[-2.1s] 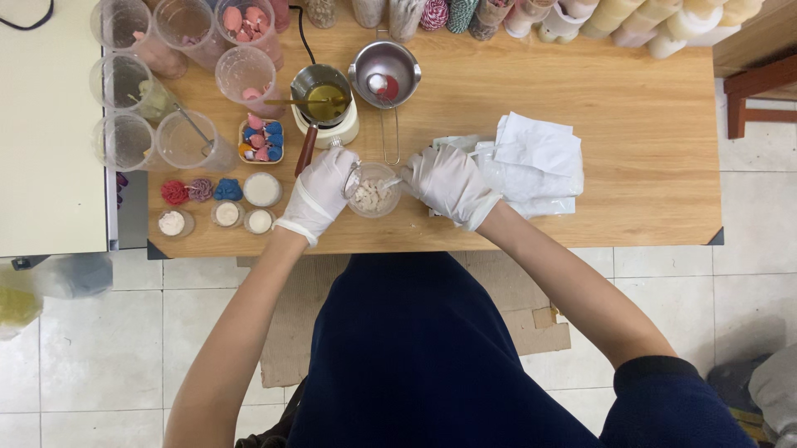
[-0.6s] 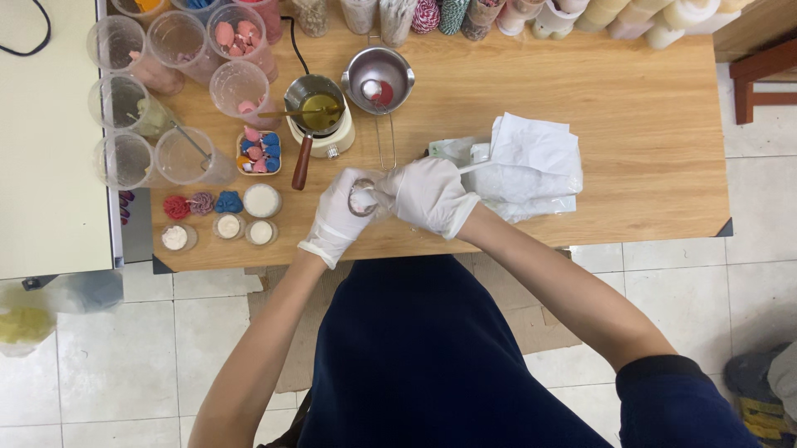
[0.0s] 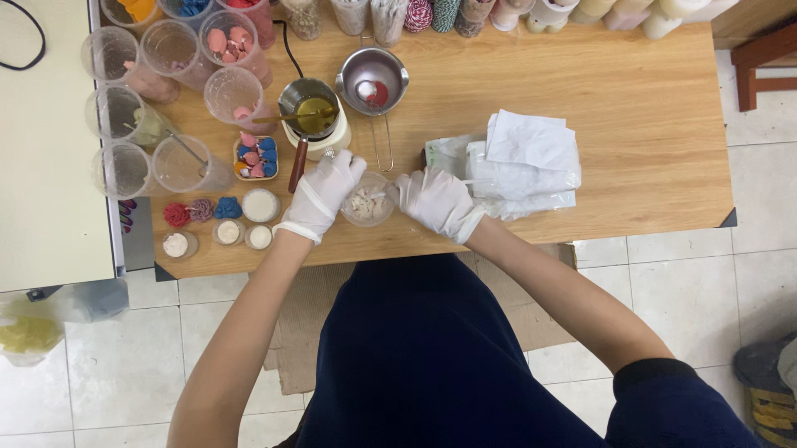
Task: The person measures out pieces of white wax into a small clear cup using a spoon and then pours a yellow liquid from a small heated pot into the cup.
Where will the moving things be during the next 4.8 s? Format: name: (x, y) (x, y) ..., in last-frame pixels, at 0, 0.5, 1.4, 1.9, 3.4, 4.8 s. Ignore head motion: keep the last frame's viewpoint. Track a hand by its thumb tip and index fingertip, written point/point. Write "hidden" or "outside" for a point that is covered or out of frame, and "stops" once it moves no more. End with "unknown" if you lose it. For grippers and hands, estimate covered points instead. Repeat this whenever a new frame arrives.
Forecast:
small glass jar of white wax: (350, 183) (363, 193) (373, 201) (368, 206) (358, 186) (357, 200)
white plastic spoon: (389, 193) (380, 185) (386, 194) (390, 199) (388, 182) (396, 97)
left hand: (342, 179)/(351, 166) (380, 204)/(370, 181) (380, 202)/(377, 183) (383, 210)/(376, 188) (368, 194)/(360, 172) (362, 220)/(356, 190)
right hand: (404, 187)/(405, 182) (398, 188)/(408, 188) (407, 195)/(419, 202) (388, 198)/(395, 194) (403, 182)/(410, 177) (357, 94)/(365, 93)

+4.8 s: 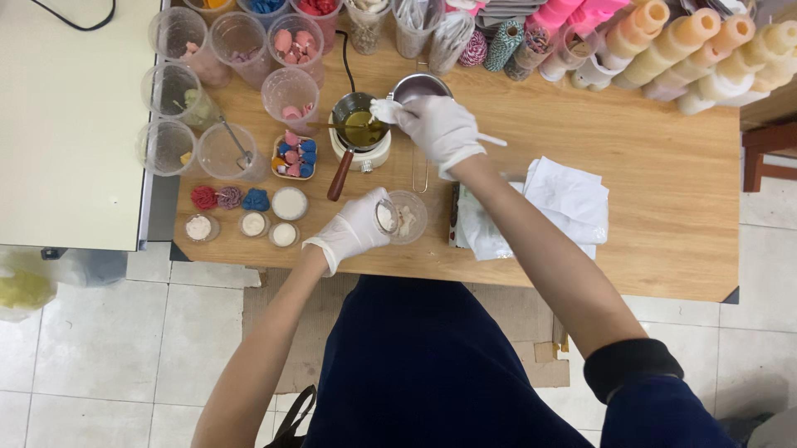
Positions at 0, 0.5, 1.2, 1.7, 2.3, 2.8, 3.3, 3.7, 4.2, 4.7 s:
small glass jar of white wax: (386, 217) (376, 207) (411, 212) (398, 216) stops
white plastic spoon: (436, 124) (417, 138) (462, 218) (449, 220) (434, 222) (466, 240) (471, 240) hidden hidden hidden
left hand: (389, 237)/(386, 207) (392, 223)/(383, 199) (416, 223)/(421, 188) (396, 206)/(397, 195) (399, 227)/(400, 203) (423, 238)/(415, 205) (414, 222)/(407, 196) (387, 226)/(398, 209) (395, 218)/(408, 210) (396, 214)/(402, 204)
right hand: (400, 117)/(406, 117) (395, 136)/(403, 131) (446, 214)/(458, 210) (459, 226)/(457, 224) (445, 223)/(431, 209) (449, 230)/(438, 206) (460, 237)/(437, 211) (444, 224)/(453, 225) (436, 223)/(442, 219) (432, 220)/(442, 228)

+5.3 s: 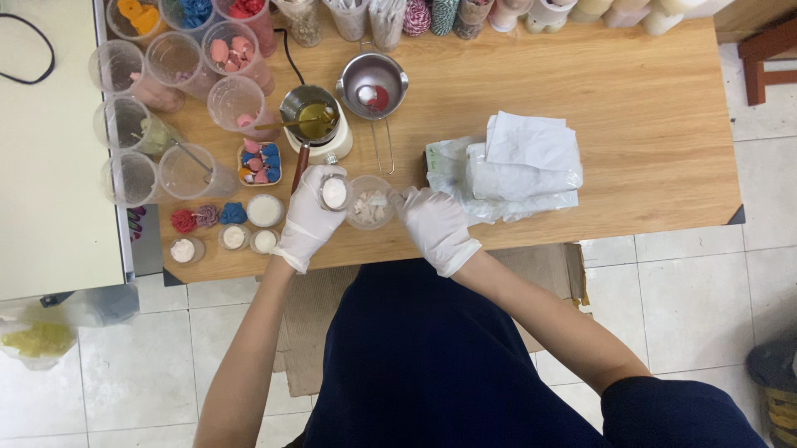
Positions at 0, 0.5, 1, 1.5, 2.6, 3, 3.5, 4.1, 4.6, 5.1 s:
small glass jar of white wax: (334, 193) (331, 202) (325, 206) (374, 177) (375, 167) (369, 182) (344, 223) (360, 206) (348, 209) (348, 209)
white plastic spoon: (398, 199) (401, 195) (419, 176) stops
white paper tissue: (530, 143) (530, 143) (530, 143) (477, 108) (405, 141) (431, 169) (563, 160) (589, 182) (582, 181) (582, 181)
left hand: (351, 198)/(341, 174) (352, 216)/(335, 183) (352, 214)/(323, 185) (382, 196)/(371, 160) (398, 189)/(381, 154) (390, 202)/(377, 166) (358, 240)/(343, 204) (364, 222)/(359, 198) (377, 243)/(373, 233) (386, 269)/(374, 267)
right hand: (412, 204)/(400, 188) (387, 210)/(396, 196) (445, 162)/(446, 136) (493, 133)/(486, 111) (425, 157)/(406, 146) (434, 160)/(423, 145) (577, 153)/(574, 136) (598, 171)/(604, 166) (457, 253)/(443, 237) (451, 248)/(443, 230)

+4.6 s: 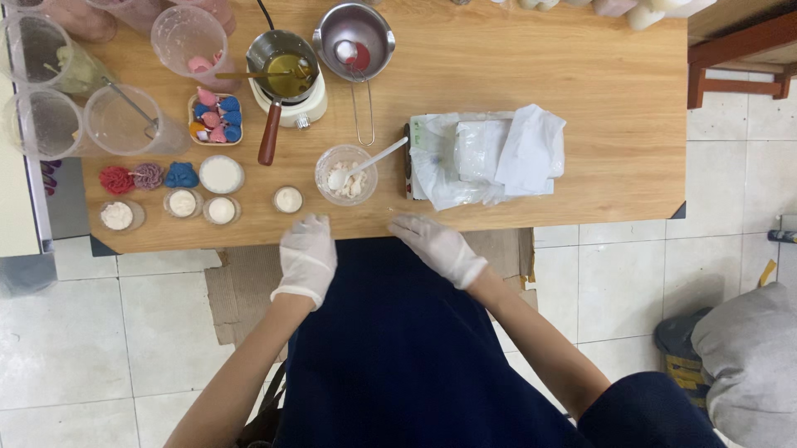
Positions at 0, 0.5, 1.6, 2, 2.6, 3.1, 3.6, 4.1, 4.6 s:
white plastic spoon: (370, 162) (370, 162) (370, 162) (381, 161) (379, 178) (352, 184) (352, 194) (353, 196) (356, 200)
clear plastic cup of wax pieces: (346, 174) (346, 174) (346, 174) (353, 173) (351, 193) (332, 201) (333, 212) (335, 213) (335, 219)
white paper tissue: (528, 149) (528, 149) (528, 149) (528, 149) (528, 149) (528, 149) (528, 149) (575, 158) (388, 220)
left hand: (324, 234)/(321, 223) (337, 261)/(324, 258) (331, 260)/(319, 260) (338, 262)/(328, 256) (364, 229)/(322, 163) (351, 223)/(303, 168) (355, 235)/(304, 180) (362, 236)/(304, 177) (361, 236)/(304, 184)
right hand: (408, 240)/(393, 225) (404, 234)/(396, 217) (404, 228)/(395, 216) (354, 178)/(349, 169) (361, 206)/(362, 195) (394, 199)/(386, 186) (387, 189)/(382, 162) (552, 175)/(604, 168) (397, 224)/(391, 218)

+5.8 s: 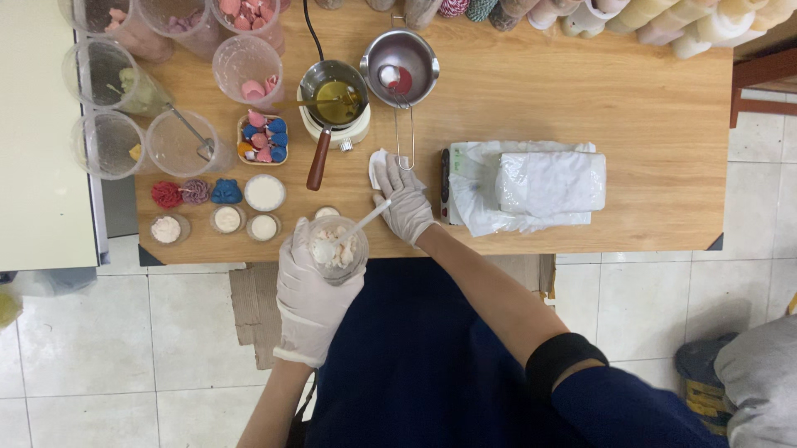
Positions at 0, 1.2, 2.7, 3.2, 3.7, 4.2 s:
small glass jar of white wax: (326, 215) (326, 215) (326, 215) (326, 215) (265, 227) (242, 214)
white plastic spoon: (357, 227) (348, 284) (221, 261) stops
clear plastic cup of wax pieces: (335, 248) (325, 295) (220, 264) stops
white paper tissue: (380, 171) (371, 290) (421, 240) stops
small glass jar of lumpy white wax: (168, 229) (168, 229) (126, 223) (40, 400) outside outside
left hand: (361, 269)/(301, 221) (363, 267)/(307, 216) (185, 204)/(145, 205) (180, 355)/(157, 330) outside/(73, 412) (78, 311)/(16, 259)
right hand: (378, 195)/(382, 163) (408, 285)/(371, 288) (407, 183)/(393, 158) (343, 181)/(329, 147) (271, 259)/(268, 200) (245, 227)/(257, 183)

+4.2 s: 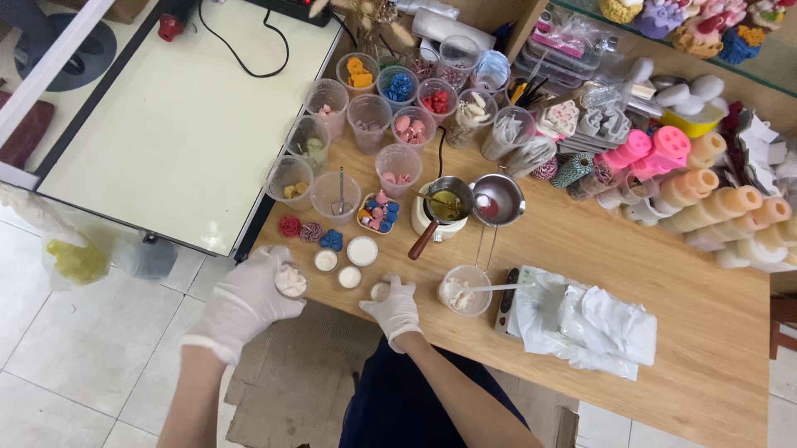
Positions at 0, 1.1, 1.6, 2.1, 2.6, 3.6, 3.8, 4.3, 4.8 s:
small glass jar of white wax: (381, 292) (317, 249) (301, 246) (367, 347) stops
white plastic spoon: (486, 289) (486, 289) (486, 289) (486, 289) (489, 317) (607, 353) (614, 350) stops
small glass jar of lumpy white wax: (290, 281) (323, 296) (309, 287) (315, 320) (415, 332) (562, 342) (563, 344) (561, 344) (545, 349)
small glass jar of white wax: (325, 260) (325, 260) (325, 260) (321, 266) (291, 325) stops
small glass jar of white wax: (350, 277) (354, 268) (344, 271) (410, 345) stops
left hand: (302, 304)/(287, 252) (327, 320)/(325, 285) (315, 309)/(308, 281) (322, 335)/(313, 307) (407, 354)/(399, 319) (508, 346)/(499, 319) (505, 344)/(505, 322) (508, 339)/(500, 327) (489, 341)/(497, 329)
right hand: (360, 306)/(384, 277) (348, 279)/(370, 257) (344, 286)/(354, 258) (350, 296)/(365, 283) (510, 338)/(501, 306) (561, 350)/(562, 343) (563, 349)/(562, 345) (549, 351)/(554, 353) (542, 351)/(545, 350)

